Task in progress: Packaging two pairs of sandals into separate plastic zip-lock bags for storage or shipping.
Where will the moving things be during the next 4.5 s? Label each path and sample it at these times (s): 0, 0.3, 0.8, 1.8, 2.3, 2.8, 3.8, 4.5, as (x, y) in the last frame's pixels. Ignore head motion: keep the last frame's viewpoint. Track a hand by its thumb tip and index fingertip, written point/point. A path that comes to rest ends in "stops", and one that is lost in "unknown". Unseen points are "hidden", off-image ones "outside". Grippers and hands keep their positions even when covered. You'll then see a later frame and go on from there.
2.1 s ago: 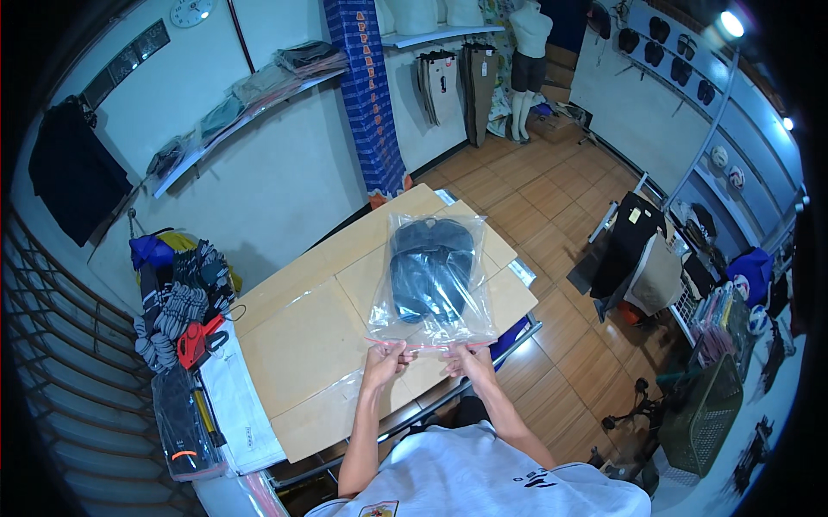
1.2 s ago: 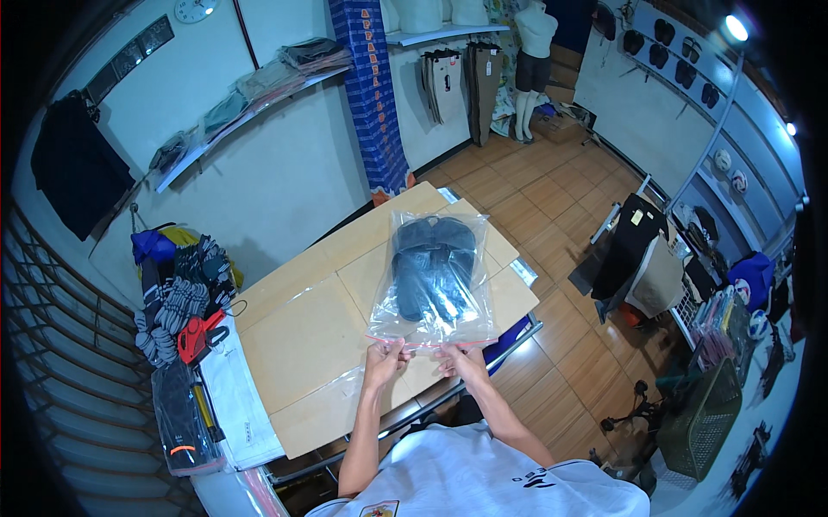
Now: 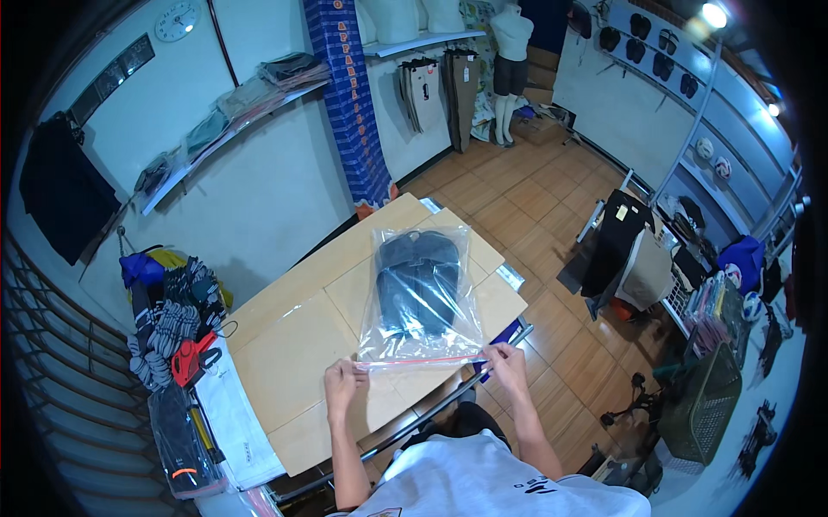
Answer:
black sandals in a clear zip-lock bag: (418, 290) (417, 290) (429, 297) (627, 295) (623, 240) (555, 196) (431, 152) (352, 155)
left hand: (350, 357)/(359, 366) (363, 317)/(360, 315) (406, 328)/(400, 326) (602, 310)/(596, 300) (593, 235)/(592, 245) (537, 204)/(532, 206) (436, 158)/(433, 162) (363, 162)/(354, 161)
right hand: (485, 349)/(485, 352) (461, 314)/(478, 299) (470, 322)/(484, 295) (643, 332)/(647, 323) (640, 271)/(645, 261) (586, 210)/(584, 201) (462, 139)/(457, 136) (379, 134)/(375, 135)

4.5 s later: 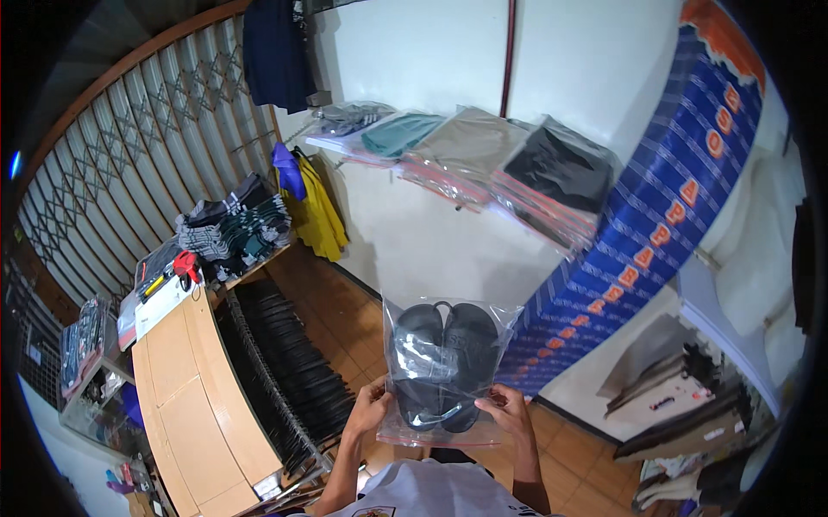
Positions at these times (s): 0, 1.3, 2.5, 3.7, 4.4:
black sandals in a clear zip-lock bag: (444, 366) (338, 123) (348, 104) stops
left hand: (390, 396)/(400, 380) (302, 146)/(304, 128) (322, 108)/(319, 104) (346, 325)/(344, 326) (404, 376)/(395, 374)
right hand: (477, 403)/(481, 395) (359, 136)/(363, 138) (357, 106)/(365, 109) (417, 306)/(414, 294) (434, 365)/(427, 357)

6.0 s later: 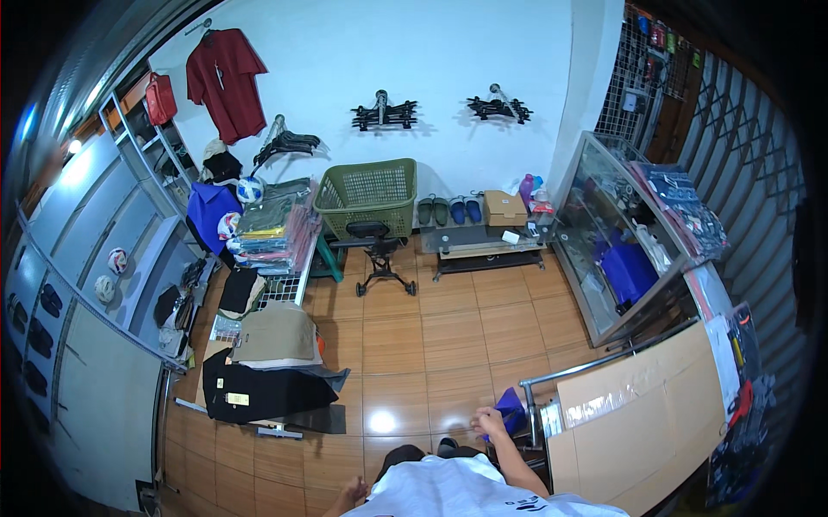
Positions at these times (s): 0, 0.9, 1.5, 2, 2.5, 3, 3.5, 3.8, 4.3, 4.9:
pair of green slide sandals: (432, 211) (432, 211) (432, 211) (432, 211) (432, 211) (432, 211) (429, 214) (426, 209) (468, 202) (565, 198)
left hand: (360, 475)/(365, 479) (379, 324)/(379, 324) (400, 312)/(400, 316) (436, 246)/(438, 250) (450, 234)/(452, 235) (427, 232)/(430, 234) (426, 233)/(427, 235) (426, 231)/(423, 232) (457, 224)/(456, 225) (547, 226)/(555, 231)
right hand: (477, 416)/(475, 411) (489, 405)/(487, 407) (509, 347)/(507, 350) (526, 190)/(527, 188) (528, 132)/(536, 128) (536, 131)/(540, 132) (537, 132)/(543, 134) (531, 132)/(536, 133) (515, 189)/(522, 189) (577, 217)/(597, 216)

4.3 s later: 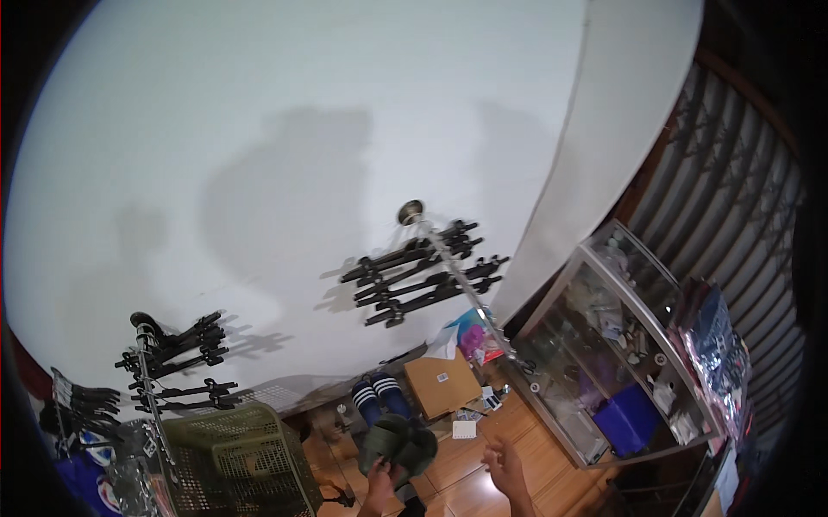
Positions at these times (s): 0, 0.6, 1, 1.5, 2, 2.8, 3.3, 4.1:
pair of green slide sandals: (397, 448) outside outside hidden hidden hidden hidden hidden
left hand: (387, 462)/(383, 456) outside/(570, 515) outside outside outside unknown
right hand: (491, 452)/(499, 435) outside/(642, 500) outside unknown

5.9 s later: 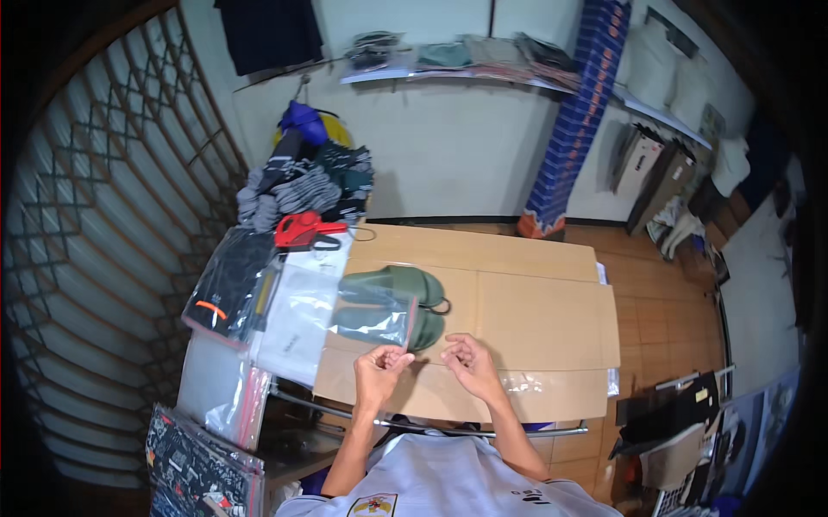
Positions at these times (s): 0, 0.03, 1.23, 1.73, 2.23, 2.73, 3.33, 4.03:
clear zip-lock bag: (369, 317) (379, 315) (520, 342) (597, 329) (633, 325) (628, 327) (624, 322) (614, 326)
left hand: (410, 356)/(404, 354) (419, 357)/(413, 355) (541, 378)/(535, 379) (548, 378)/(551, 370) (580, 307)/(575, 301) (604, 289)/(602, 282) (602, 281)/(598, 274) (590, 278)/(587, 276)
right hand: (442, 358)/(446, 344) (451, 355)/(455, 339) (571, 349)/(574, 347) (627, 363)/(628, 369) (625, 379)/(628, 380) (620, 369)/(625, 372) (617, 365)/(620, 373) (596, 376)/(599, 380)

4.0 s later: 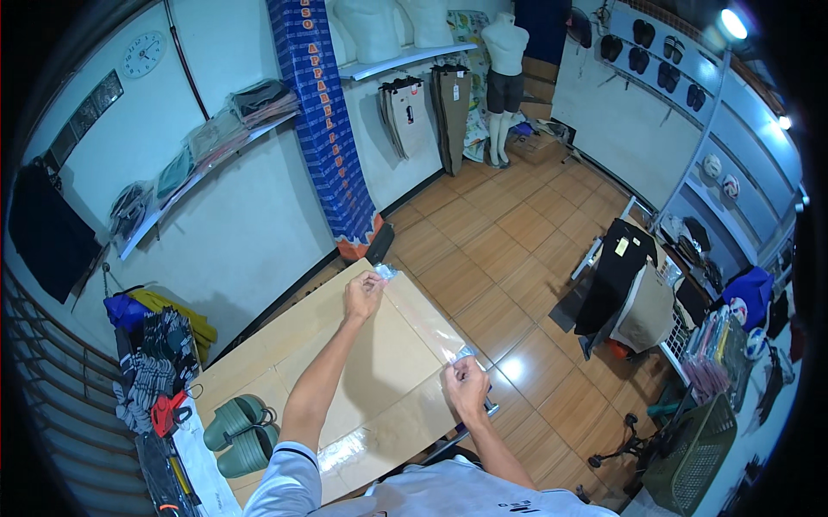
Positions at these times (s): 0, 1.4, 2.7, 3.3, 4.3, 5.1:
pair of green slide sandals: (242, 434) (242, 434) (262, 428) (301, 414) (318, 397) (318, 396)
clear zip-lock bag: (422, 319) (383, 347) (384, 350) (378, 347) (384, 337) (379, 343)
left hand: (384, 282)/(380, 282) (312, 337)/(310, 332) (262, 431)/(257, 426) (305, 413)/(302, 408) (329, 394)/(326, 390) (331, 393)/(329, 390)
right hand: (451, 367)/(458, 368) (370, 424)/(377, 422) (363, 406)/(370, 407) (364, 396)/(369, 395) (359, 365)/(362, 358) (342, 362)/(346, 359)

